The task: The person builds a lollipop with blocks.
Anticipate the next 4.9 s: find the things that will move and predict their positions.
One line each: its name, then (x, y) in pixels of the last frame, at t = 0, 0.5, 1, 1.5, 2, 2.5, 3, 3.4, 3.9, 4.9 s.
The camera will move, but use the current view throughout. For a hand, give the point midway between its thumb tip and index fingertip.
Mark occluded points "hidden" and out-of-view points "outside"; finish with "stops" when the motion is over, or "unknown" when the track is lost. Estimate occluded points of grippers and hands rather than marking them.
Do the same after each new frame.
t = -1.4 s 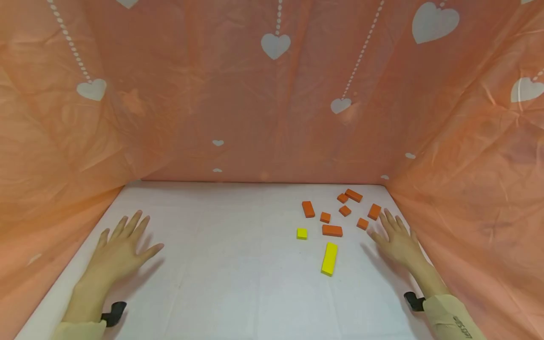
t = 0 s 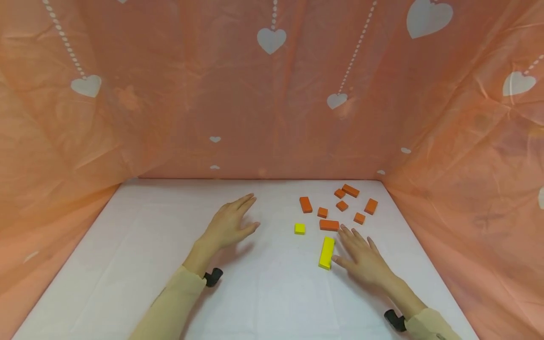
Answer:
small yellow square block: (300, 229) (300, 229) (300, 229) (301, 229) (300, 229) (283, 219) (257, 213) (253, 218) (254, 223) (256, 230)
long yellow block: (326, 253) (326, 253) (326, 253) (326, 253) (326, 252) (305, 241) (266, 243) (258, 252) stops
left hand: (254, 211) (279, 224) (292, 230) (296, 231) (296, 231) (277, 223) (252, 216) (247, 221) (249, 226) (252, 230)
right hand: (333, 243) (322, 253) (321, 253) (322, 254) (322, 254) (300, 243) (262, 245) (254, 253) (253, 257) (257, 261)

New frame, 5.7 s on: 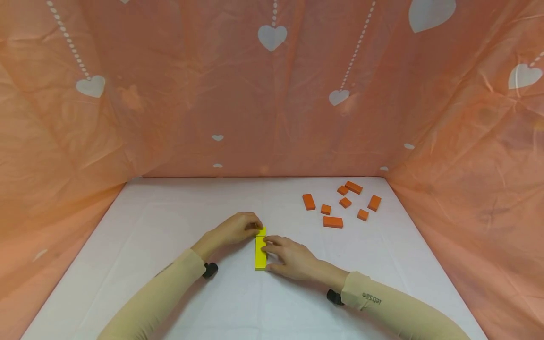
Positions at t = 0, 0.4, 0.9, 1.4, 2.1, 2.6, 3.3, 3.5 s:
orange rectangular block: (332, 222) (332, 222) (332, 222) (332, 222) (332, 222) (333, 223) (301, 213) (291, 212)
left hand: (257, 232) (257, 233) (257, 233) (256, 231) (258, 254) stops
right hand: (261, 260) (261, 260) (261, 260) (279, 237) (335, 219) (335, 223) (303, 214) (292, 214)

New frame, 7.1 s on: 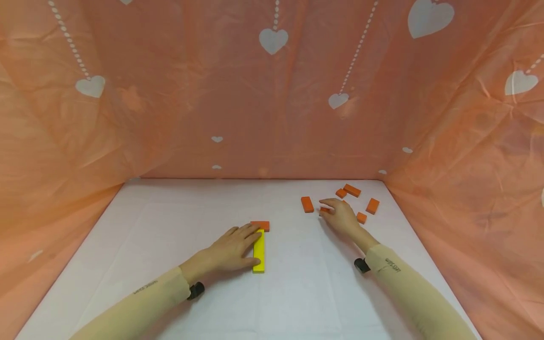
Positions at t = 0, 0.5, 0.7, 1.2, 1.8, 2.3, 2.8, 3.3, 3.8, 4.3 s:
small orange square block: (324, 212) (325, 213) (325, 213) (321, 212) (292, 202) (266, 210) (256, 217) stops
right hand: (317, 207) (321, 213) (322, 213) (319, 210) (289, 203) (263, 210) (253, 217) (252, 218) (253, 218) (268, 200)

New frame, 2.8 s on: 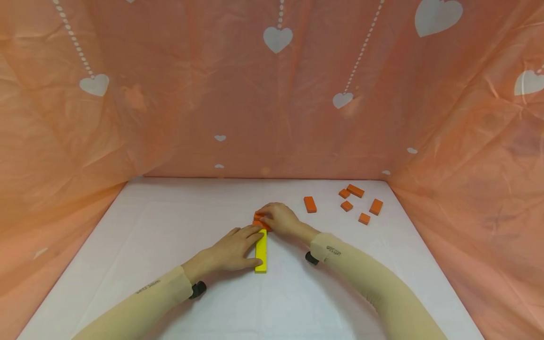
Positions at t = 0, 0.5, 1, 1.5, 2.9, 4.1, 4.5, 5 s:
small orange square block: (347, 206) (347, 206) (347, 206) (347, 206) (345, 206) (305, 199) (286, 202) (271, 212)
right hand: (255, 217) (254, 217) (255, 217) (270, 200) (344, 206) (303, 199) (283, 204) (268, 213)

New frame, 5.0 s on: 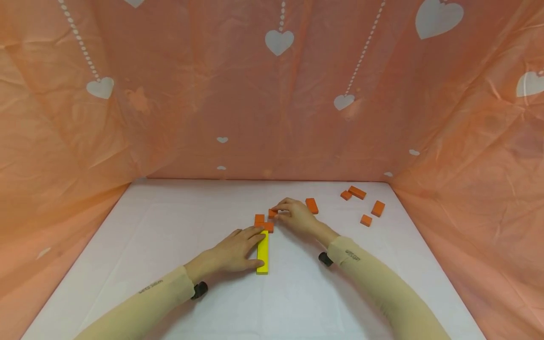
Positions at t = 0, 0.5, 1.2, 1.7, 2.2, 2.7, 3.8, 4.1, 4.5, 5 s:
orange rectangular block: (312, 206) (312, 206) (312, 206) (312, 206) (312, 206) (312, 206) (311, 206) (306, 204) (285, 201) (260, 202)
right hand: (270, 214) (266, 218) (266, 219) (267, 219) (271, 214) (297, 199) (308, 208) (303, 205) (283, 202) (257, 203)

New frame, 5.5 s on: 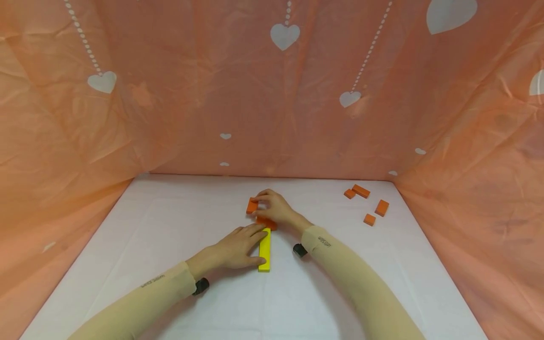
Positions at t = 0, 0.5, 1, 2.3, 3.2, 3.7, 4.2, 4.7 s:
right hand: (249, 207) (247, 211) (248, 207) (250, 209) (249, 209) (261, 200) (323, 197) (377, 203)

